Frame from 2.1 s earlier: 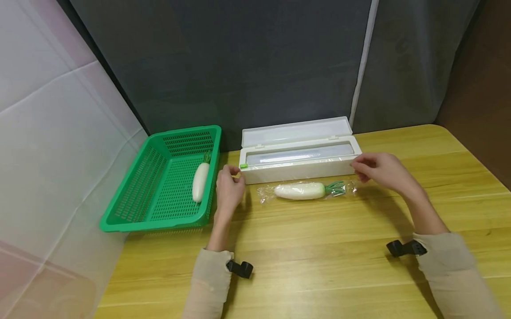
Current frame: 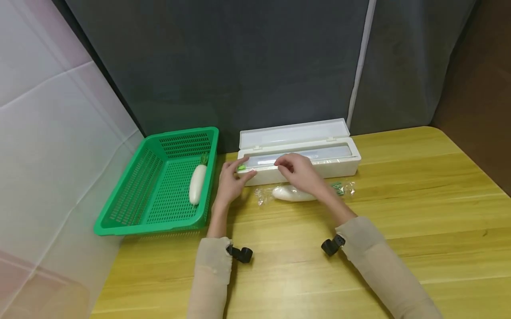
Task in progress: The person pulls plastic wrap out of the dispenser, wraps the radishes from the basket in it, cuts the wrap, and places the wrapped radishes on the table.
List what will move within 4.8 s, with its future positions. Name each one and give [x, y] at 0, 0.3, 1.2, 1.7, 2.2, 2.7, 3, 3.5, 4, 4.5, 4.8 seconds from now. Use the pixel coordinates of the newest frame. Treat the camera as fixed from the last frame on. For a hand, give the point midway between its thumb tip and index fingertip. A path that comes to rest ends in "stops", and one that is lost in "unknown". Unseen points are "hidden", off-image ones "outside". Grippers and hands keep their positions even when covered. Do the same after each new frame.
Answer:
right hand: [266, 167] [255, 162] [239, 165] [234, 167] [231, 167] [234, 167] [235, 167] [236, 166] [238, 166] stops

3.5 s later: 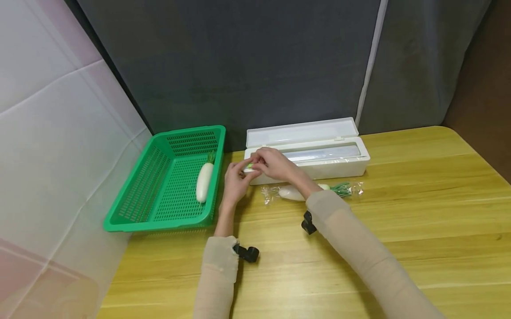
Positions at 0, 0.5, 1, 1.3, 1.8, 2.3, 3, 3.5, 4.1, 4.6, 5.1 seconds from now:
small green slide cutter: [250, 166] [251, 165] [253, 165] [255, 166] [261, 165] [267, 164] [279, 163] [287, 162] [296, 161] [299, 161] [302, 161]
right hand: [243, 165] [245, 165] [246, 165] [247, 165] [253, 165] [259, 164] [271, 163] [280, 162] [288, 161] [291, 161] [295, 161]

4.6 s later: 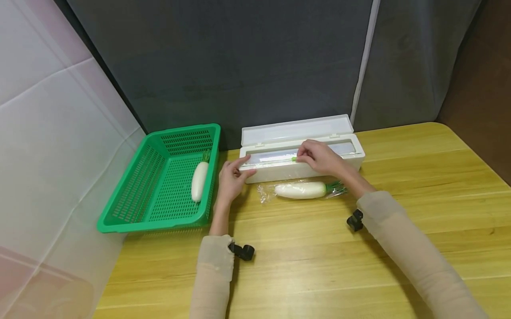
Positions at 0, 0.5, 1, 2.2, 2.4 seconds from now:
small green slide cutter: [295, 159] [297, 159] [306, 157] [345, 154] [348, 153]
right hand: [286, 159] [290, 159] [298, 157] [336, 154] [341, 154]

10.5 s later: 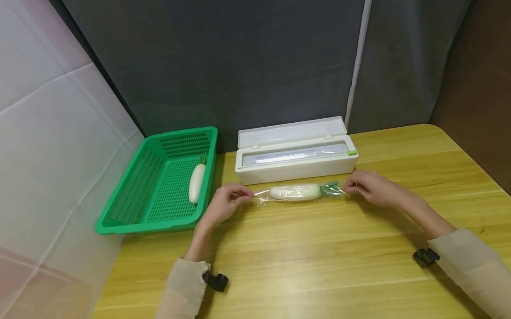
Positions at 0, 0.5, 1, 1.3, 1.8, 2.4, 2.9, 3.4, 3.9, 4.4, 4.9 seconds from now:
white radish with green leaves: [300, 192] [300, 192] [300, 192] [300, 192] [300, 192] [300, 192] [300, 189] [299, 189] [296, 186] [295, 171] [294, 159]
clear plastic wrap sheet: [301, 191] [301, 194] [300, 192] [301, 192] [301, 190] [301, 190] [301, 189] [301, 189] [300, 185] [301, 170] [299, 158]
left hand: [242, 197] [243, 201] [246, 201] [248, 201] [245, 191] [254, 188] [265, 192] [262, 193] [255, 191] [252, 177] [242, 163]
right hand: [336, 192] [334, 194] [332, 193] [333, 190] [335, 186] [321, 178] [316, 184] [317, 185] [316, 179] [324, 159] [330, 145]

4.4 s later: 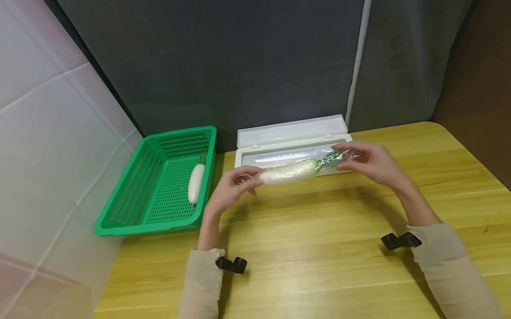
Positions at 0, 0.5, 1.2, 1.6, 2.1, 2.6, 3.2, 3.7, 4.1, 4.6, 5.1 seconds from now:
white radish with green leaves: [295, 171] [295, 159] [296, 157] [299, 156] [304, 153] [300, 156] [305, 154] [314, 154] [320, 175] [328, 177] [325, 165]
clear plastic wrap sheet: [301, 169] [300, 157] [300, 156] [301, 155] [305, 153] [301, 155] [306, 154] [316, 154] [321, 174] [329, 177] [327, 161]
left hand: [252, 177] [242, 163] [241, 163] [239, 161] [241, 159] [234, 155] [242, 160] [261, 162] [288, 188] [304, 202] [303, 189]
right hand: [324, 158] [330, 145] [336, 141] [343, 139] [344, 143] [342, 148] [349, 139] [357, 132] [351, 134] [349, 131] [344, 125]

